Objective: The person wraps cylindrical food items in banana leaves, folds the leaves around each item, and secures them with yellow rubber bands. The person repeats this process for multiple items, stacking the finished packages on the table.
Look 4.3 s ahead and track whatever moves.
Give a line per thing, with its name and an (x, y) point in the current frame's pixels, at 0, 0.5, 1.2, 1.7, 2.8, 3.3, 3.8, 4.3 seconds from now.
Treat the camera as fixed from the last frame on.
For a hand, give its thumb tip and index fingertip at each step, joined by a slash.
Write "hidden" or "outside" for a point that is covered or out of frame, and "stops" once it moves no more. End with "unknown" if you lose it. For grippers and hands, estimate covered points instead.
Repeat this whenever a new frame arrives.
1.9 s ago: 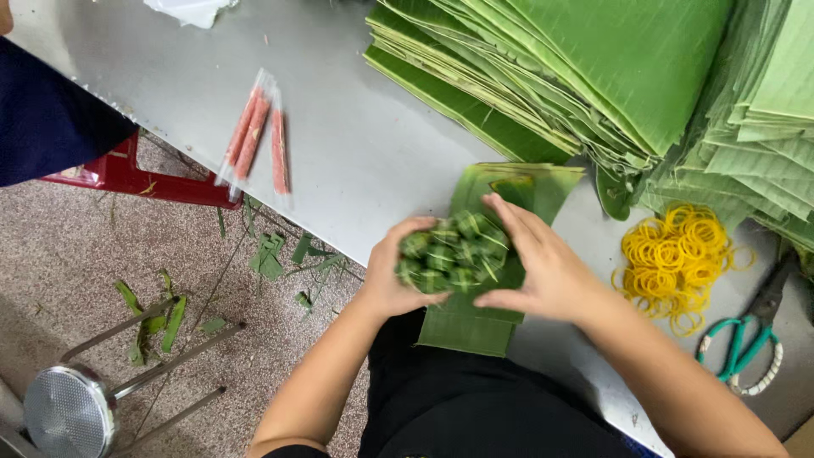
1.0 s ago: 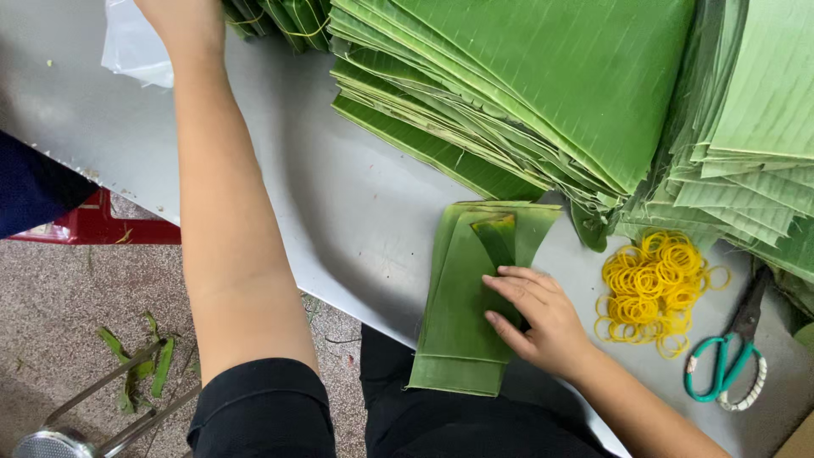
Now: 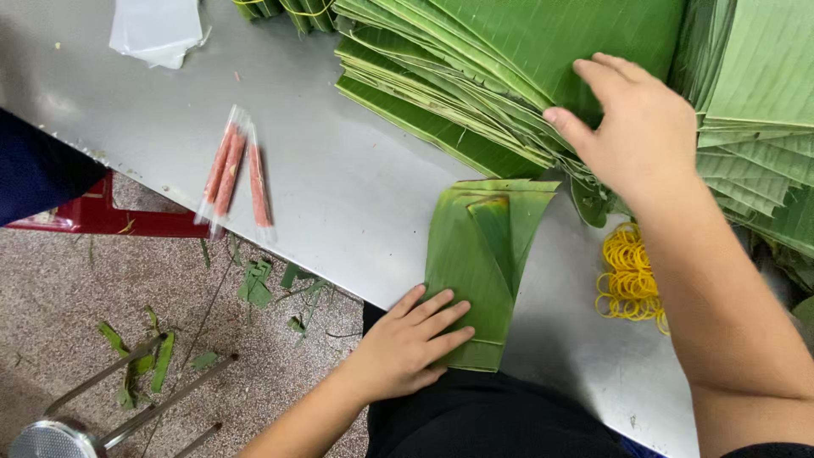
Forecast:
small stack of cut banana leaf pieces: (481, 270) (467, 250) (458, 238) (448, 233) (451, 297) stops
large banana leaf sheet: (579, 45) (579, 45) (579, 45) (552, 44) (473, 141) (463, 169) (542, 161) (540, 150)
left hand: (442, 373)/(472, 328) (454, 361)/(471, 316) (519, 315)/(515, 258) (503, 283)/(493, 237) (360, 202)/(371, 184) (362, 235)/(399, 203) (403, 237)/(422, 217) (405, 237)/(418, 220)
right hand: (553, 112)/(585, 69) (504, 223)/(513, 172) (544, 90)/(579, 42) (629, 55)/(626, 52) (499, 235)/(502, 202) (483, 249)/(476, 201) (603, 163)/(585, 140) (500, 232)/(486, 225)

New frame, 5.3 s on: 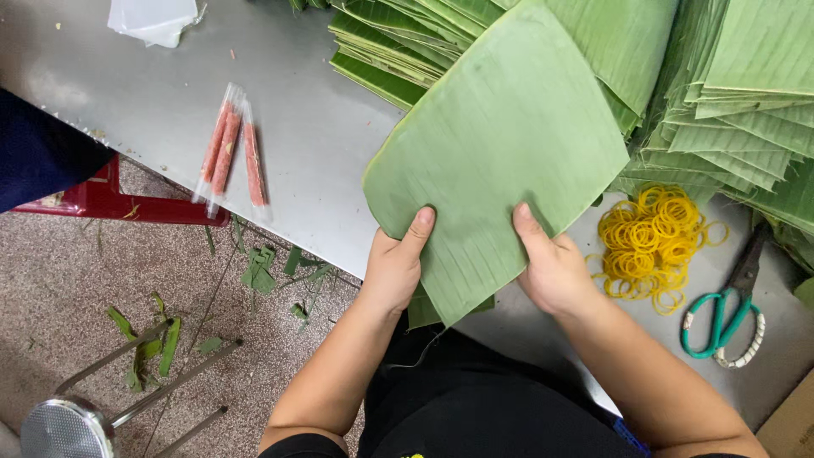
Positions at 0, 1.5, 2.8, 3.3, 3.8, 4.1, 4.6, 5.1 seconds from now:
large banana leaf sheet: (496, 165) (388, 182) (449, 247) (477, 284) stops
yellow-edged banana leaf wrapper: (623, 45) (623, 45) (623, 45) (587, 1) (468, 157) (433, 185) (561, 139) (536, 152)
left hand: (425, 211)/(438, 196) (319, 179)/(343, 156) (417, 241)/(366, 181) (454, 282)/(461, 256) (465, 289)/(455, 209) (427, 271)/(428, 240) (399, 246)/(399, 226) (401, 226)/(413, 216)
right hand: (522, 210)/(495, 196) (625, 225)/(598, 243) (416, 190)/(407, 145) (590, 39)/(591, 30) (555, 166)/(550, 166) (532, 179)/(492, 185) (551, 199)/(558, 165) (558, 199)/(545, 226)

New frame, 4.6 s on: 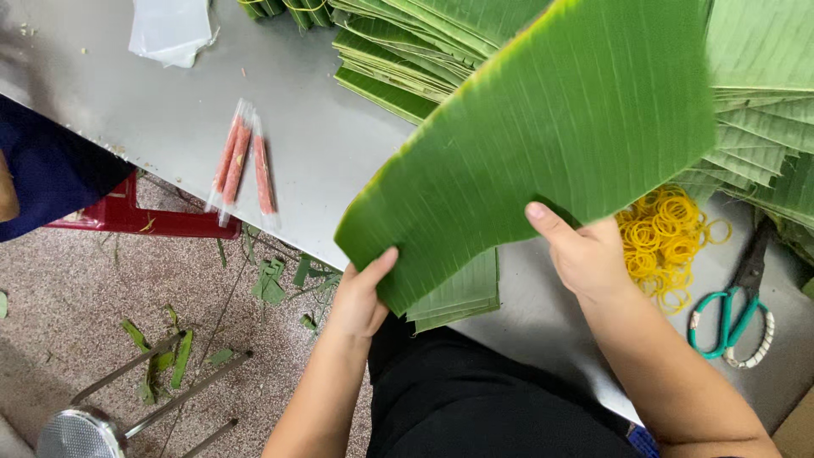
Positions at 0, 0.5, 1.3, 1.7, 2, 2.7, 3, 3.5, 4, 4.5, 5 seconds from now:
yellow-edged banana leaf wrapper: (534, 146) (511, 162) (433, 231) (450, 195) (449, 201) (373, 189) (436, 221) (453, 285) (451, 313) (436, 215) (432, 239)
plastic-wrapped pink sausage stick: (263, 174) (263, 174) (263, 174) (263, 174) (263, 174) (263, 174) (263, 174) (263, 174) (263, 174) (263, 174) (310, 204)
left hand: (391, 254)/(393, 234) (393, 234)/(406, 224) (434, 254)/(436, 233) (377, 201)/(397, 200) (440, 234)/(445, 208) (385, 196)/(405, 201) (448, 267)/(466, 252) (425, 239)/(452, 235) (460, 311)/(463, 304) (306, 214)/(310, 211) (320, 226)/(307, 197)
right hand: (535, 205)/(541, 171) (544, 205)/(532, 231) (485, 240)/(470, 252) (512, 247)/(507, 284) (463, 282)/(460, 254) (466, 342)/(473, 326) (430, 256)/(496, 158) (469, 324)/(434, 304) (446, 287)/(476, 285) (465, 246)/(445, 216) (421, 302)/(413, 265)

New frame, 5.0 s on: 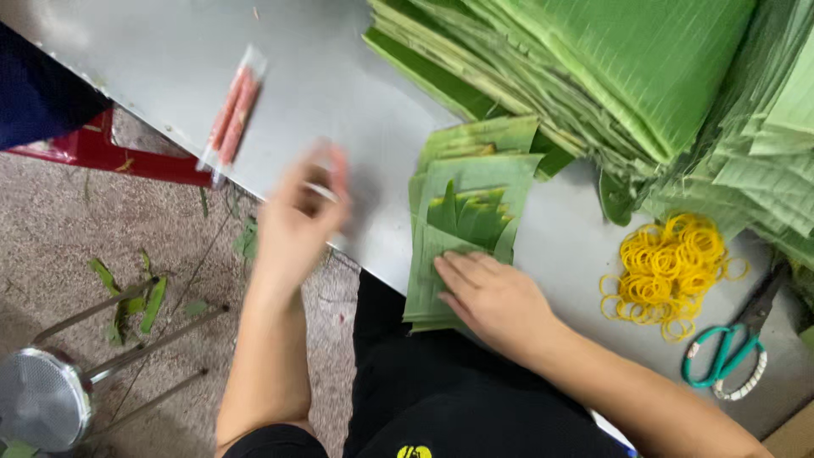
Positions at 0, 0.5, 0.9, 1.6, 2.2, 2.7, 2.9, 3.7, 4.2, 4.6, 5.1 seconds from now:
yellow-edged banana leaf wrapper: (468, 235) (472, 242) (473, 243) (477, 234) (478, 217) (479, 255) (480, 254) (486, 238) (480, 200) (484, 275) (486, 279)
plastic-wrapped pink sausage stick: (338, 178) (453, 268) (467, 268) hidden hidden hidden hidden hidden hidden hidden hidden
left hand: (347, 205)/(336, 170) (418, 258)/(430, 260) (443, 263)/(433, 258) (463, 263)/(467, 236) (462, 318)/(477, 298) (467, 251)/(463, 243) (469, 247)/(463, 237) (471, 249)/(475, 229) (468, 217)/(476, 181) (493, 290)/(500, 248) (493, 304)/(487, 235)
right hand: (445, 298)/(441, 259) (487, 282)/(492, 278) (484, 278)/(493, 275) (482, 263)/(487, 237) (493, 237)/(491, 214) (491, 266)/(497, 253) (493, 286)/(491, 253) (490, 252)/(492, 220) (489, 219)/(491, 187) (510, 262)/(485, 219) (496, 339)/(482, 280)

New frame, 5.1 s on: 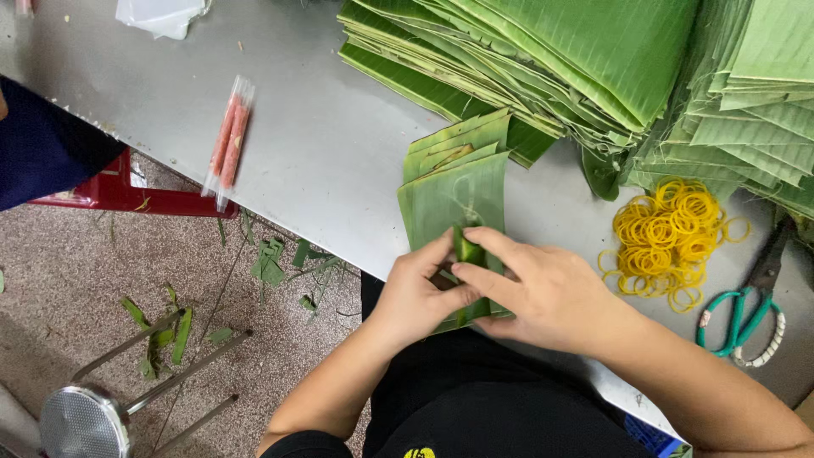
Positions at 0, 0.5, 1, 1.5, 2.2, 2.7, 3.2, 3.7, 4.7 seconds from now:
yellow-edged banana leaf wrapper: (469, 267) (476, 269) (496, 288) (469, 266) (497, 327) (501, 329) (441, 342) (430, 254) (481, 295)
yellow rubber band: hidden hidden hidden hidden (521, 272) (503, 269) hidden hidden hidden
left hand: (479, 291)/(467, 225) (481, 322)/(469, 226) (463, 294)/(506, 274) (475, 316)/(456, 231) (492, 329)/(499, 303) (487, 384)/(499, 279) (414, 401)/(466, 280) (429, 288)/(437, 215) (455, 347)/(490, 237)
right hand: (485, 324)/(462, 268) (481, 305)/(468, 255) (481, 299)/(473, 279) (502, 288)/(492, 248) (504, 320)/(497, 310) (509, 283)/(512, 274) (803, 144)/(764, 160) (420, 354)/(411, 315) (520, 266)/(509, 237)

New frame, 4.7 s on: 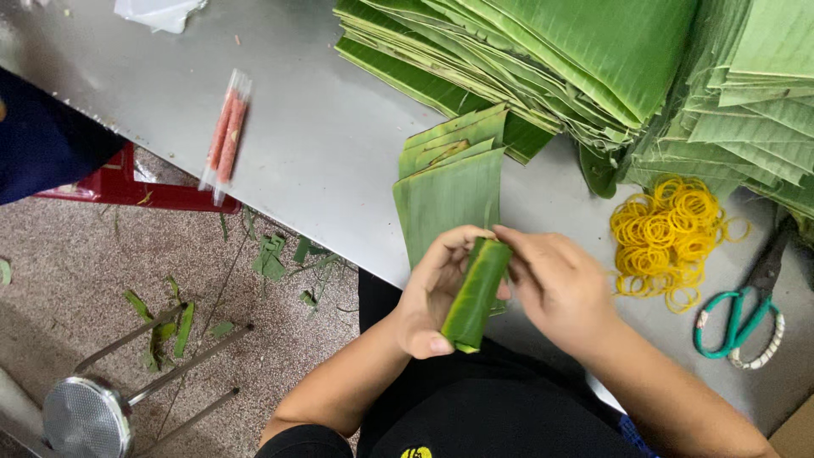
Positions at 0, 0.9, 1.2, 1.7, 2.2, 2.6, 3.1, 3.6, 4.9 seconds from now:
yellow-edged banana leaf wrapper: (476, 294) (415, 281) (423, 292) (446, 275) (433, 261) (448, 289) (459, 272) (452, 311) (301, 170)
yellow rubber band: hidden (478, 285) (488, 257) (476, 280) (462, 288) (499, 255) (500, 275) (474, 313) (327, 175)
large banana leaf with browned edge: (610, 45) (610, 45) (610, 45) (610, 45) (610, 45) (610, 45) (610, 45) (610, 45) (454, 135)
left hand: (449, 346)/(486, 235) (420, 320)/(465, 230) (418, 333)/(459, 235) (465, 311)/(448, 220) (432, 279)/(470, 217) (494, 298)/(434, 266) (504, 319)/(465, 213) (462, 362)/(480, 248) (421, 216)/(434, 196)
right hand: (516, 264)/(505, 235) (494, 282)/(491, 276) (513, 268)/(510, 257) (500, 322)/(489, 310) (472, 319)/(474, 296) (508, 262)/(495, 207) (497, 306)/(471, 257) (510, 264)/(488, 268) (479, 250)/(470, 239)

